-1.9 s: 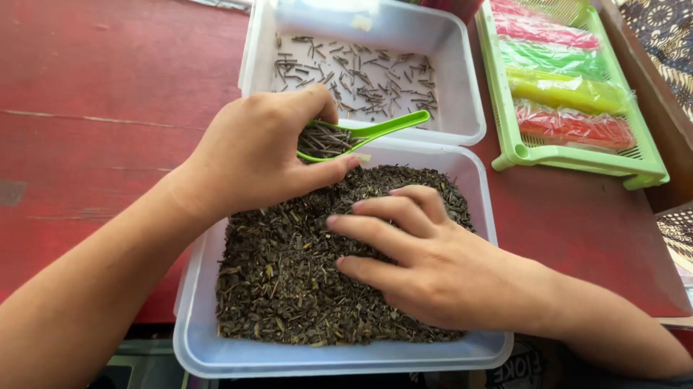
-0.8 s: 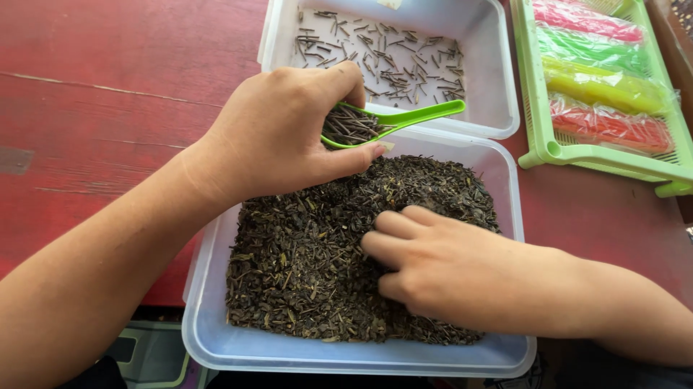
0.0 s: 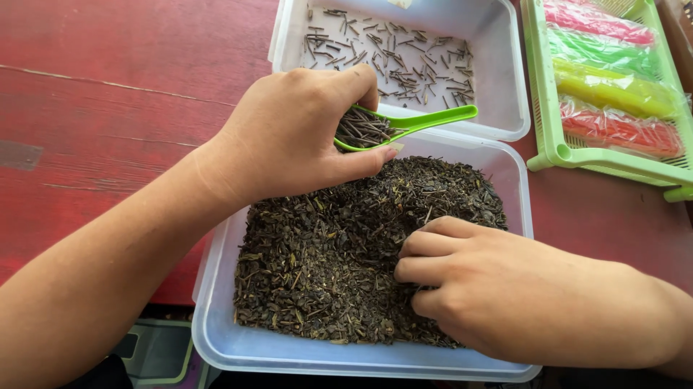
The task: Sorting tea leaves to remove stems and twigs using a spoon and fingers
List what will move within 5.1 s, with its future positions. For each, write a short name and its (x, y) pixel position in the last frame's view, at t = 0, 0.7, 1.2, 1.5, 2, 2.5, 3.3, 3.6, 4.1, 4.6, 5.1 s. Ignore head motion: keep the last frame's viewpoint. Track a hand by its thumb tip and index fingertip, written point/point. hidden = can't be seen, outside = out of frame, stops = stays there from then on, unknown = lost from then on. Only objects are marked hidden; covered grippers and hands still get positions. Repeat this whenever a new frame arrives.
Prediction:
green plastic spoon with stems: (394, 126) (395, 127) (393, 124) (393, 120) (394, 119) (394, 120) (394, 124) (390, 122) (387, 111) stops
pile of dried tea leaves: (357, 257) (354, 260) (348, 260) (346, 265) (350, 262) (355, 263) (337, 270) (320, 276) (328, 278) (338, 279) (344, 276)
left hand: (389, 153)/(362, 110) (391, 147)/(360, 110) (390, 151)/(358, 109) (388, 146)/(353, 107) (387, 147)/(355, 105) (389, 149)/(353, 107) (389, 154)/(359, 111) (384, 150)/(354, 109) (381, 139)/(347, 100) (384, 137)/(345, 101) (384, 136)/(351, 97)
right hand: (425, 324)/(452, 323) (423, 276)/(363, 217) (425, 328)/(364, 289) (384, 323)/(360, 208) (406, 319)/(380, 272) (419, 296)/(392, 258) (398, 308)/(351, 274) (343, 272)/(324, 236) (341, 261)/(309, 212) (346, 236)/(325, 215) (352, 251)/(333, 236)

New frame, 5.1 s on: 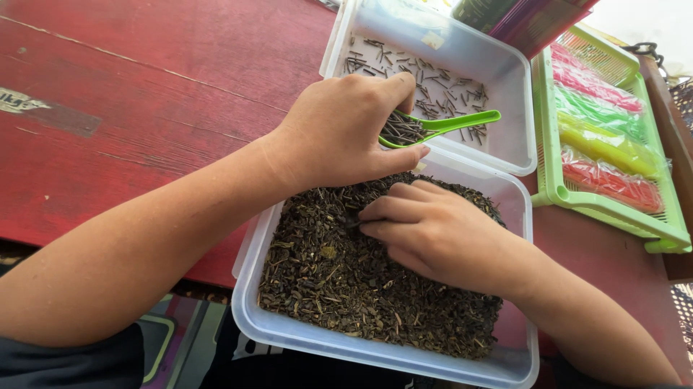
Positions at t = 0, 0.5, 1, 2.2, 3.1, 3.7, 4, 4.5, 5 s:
green plastic spoon with stems: (431, 126) (432, 129) (434, 138) (426, 184) (421, 179) (432, 171) (447, 149) (443, 139) (445, 143)
left hand: (423, 149)/(398, 112) (425, 151)/(397, 113) (428, 162)/(402, 122) (414, 197)/(407, 158) (419, 198)/(410, 160) (438, 196)/(417, 147) (439, 180)/(416, 132) (427, 164)/(413, 118) (427, 170)/(414, 123)
right hand: (381, 247)/(364, 232) (382, 225)/(401, 228) (426, 184)/(445, 179) (413, 174)/(414, 156) (415, 165)/(415, 157) (469, 183)/(472, 170) (417, 242)/(404, 229) (379, 239)/(392, 243) (385, 246)/(390, 240)

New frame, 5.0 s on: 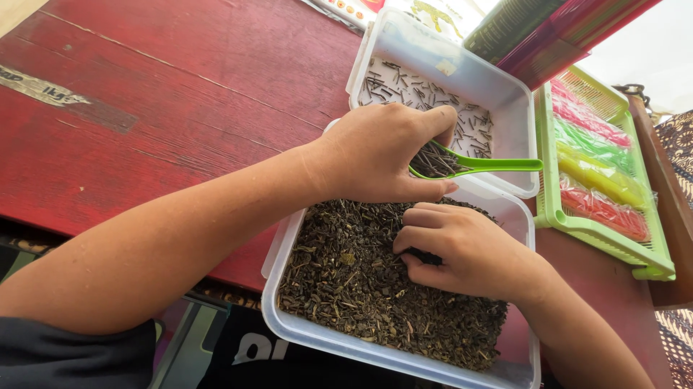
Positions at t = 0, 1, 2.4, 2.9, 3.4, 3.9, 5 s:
right hand: (400, 258)/(405, 252) (413, 235)/(412, 234) (410, 241)/(410, 239) (396, 260)/(395, 249) (404, 262)/(410, 252) (408, 256)/(416, 254) (399, 243)/(404, 237)

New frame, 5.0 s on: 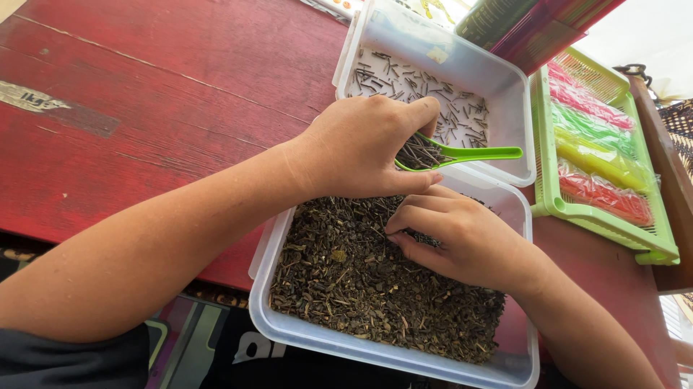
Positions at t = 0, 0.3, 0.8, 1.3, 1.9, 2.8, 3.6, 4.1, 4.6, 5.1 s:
green plastic spoon with stems: (449, 155) (447, 151) (446, 153) (442, 153) (443, 154) (441, 193) (429, 171) (416, 166) (429, 164) (425, 167)
left hand: (435, 181)/(419, 135) (434, 174)/(417, 132) (433, 178)/(418, 134) (431, 178)/(414, 136) (431, 177)/(415, 135) (436, 214)/(428, 169) (422, 182)/(420, 144) (424, 181)/(416, 143) (441, 188)/(420, 145) (437, 189)/(424, 144)
right hand: (390, 237)/(396, 231) (381, 241)/(387, 236) (388, 226)/(379, 221) (376, 238)/(371, 229) (376, 238)/(383, 232) (458, 184)/(463, 190) (424, 160)/(433, 171) (417, 164)/(409, 168) (443, 157)/(430, 157) (451, 165)/(436, 166)

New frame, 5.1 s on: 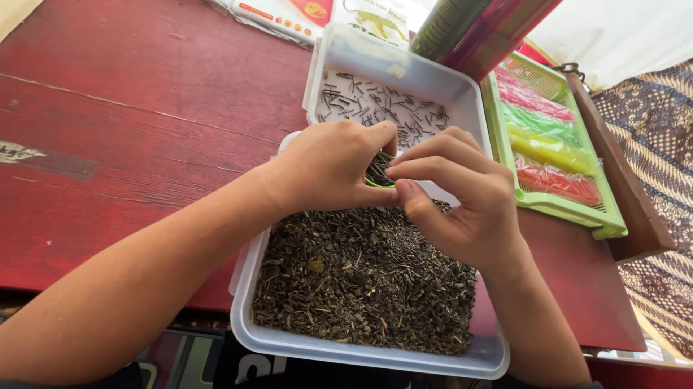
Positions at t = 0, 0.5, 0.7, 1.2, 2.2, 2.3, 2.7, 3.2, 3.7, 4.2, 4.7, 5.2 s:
green plastic spoon with stems: (388, 177) (394, 189) (396, 185) (392, 171) (407, 139) (406, 136) (406, 126) (381, 92) (380, 88) (383, 104) (392, 146) (380, 147)
left hand: (400, 196)/(384, 157) (409, 207)/(375, 166) (410, 207)/(376, 167) (401, 202)/(376, 163) (410, 163)/(379, 132) (408, 159)/(379, 131) (407, 152)/(378, 119) (385, 114)/(351, 87) (380, 112)/(346, 87) (382, 128)/(354, 99) (403, 176)/(382, 135) (394, 175)/(381, 139)
right hand: (401, 176)/(389, 178) (426, 191)/(372, 179) (433, 189)/(379, 176) (414, 192)/(377, 190) (431, 197)/(423, 207) (407, 211)/(414, 224) (364, 227)/(368, 236) (342, 187)/(324, 172) (343, 190)/(337, 185) (359, 190)/(360, 186) (397, 155)/(405, 153) (383, 155)/(384, 154)

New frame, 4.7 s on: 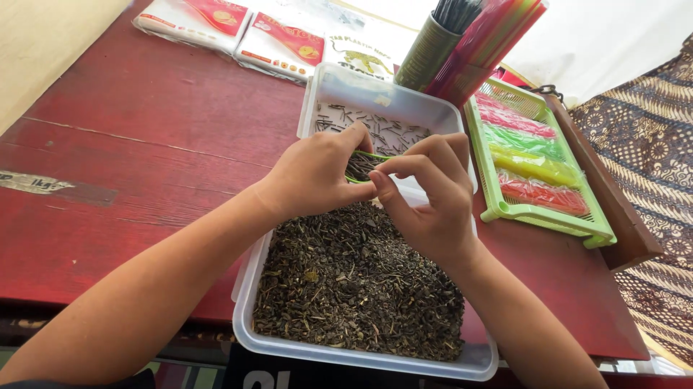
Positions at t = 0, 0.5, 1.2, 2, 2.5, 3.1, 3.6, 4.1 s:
green plastic spoon with stems: (375, 164) (364, 165) (382, 165) (388, 157) (386, 157) (378, 138) stops
left hand: (386, 189)/(366, 155) (377, 188)/(365, 158) (384, 185)/(368, 157) (384, 182)/(365, 151) (389, 175)/(365, 151) (384, 156)/(355, 138) stops
right hand: (374, 169)/(380, 168) (362, 170)/(363, 169) (402, 158)/(403, 159) (456, 148)/(453, 154) (425, 149)/(438, 130) (382, 192)/(399, 216) (357, 216)/(370, 217) (331, 254)/(297, 225)

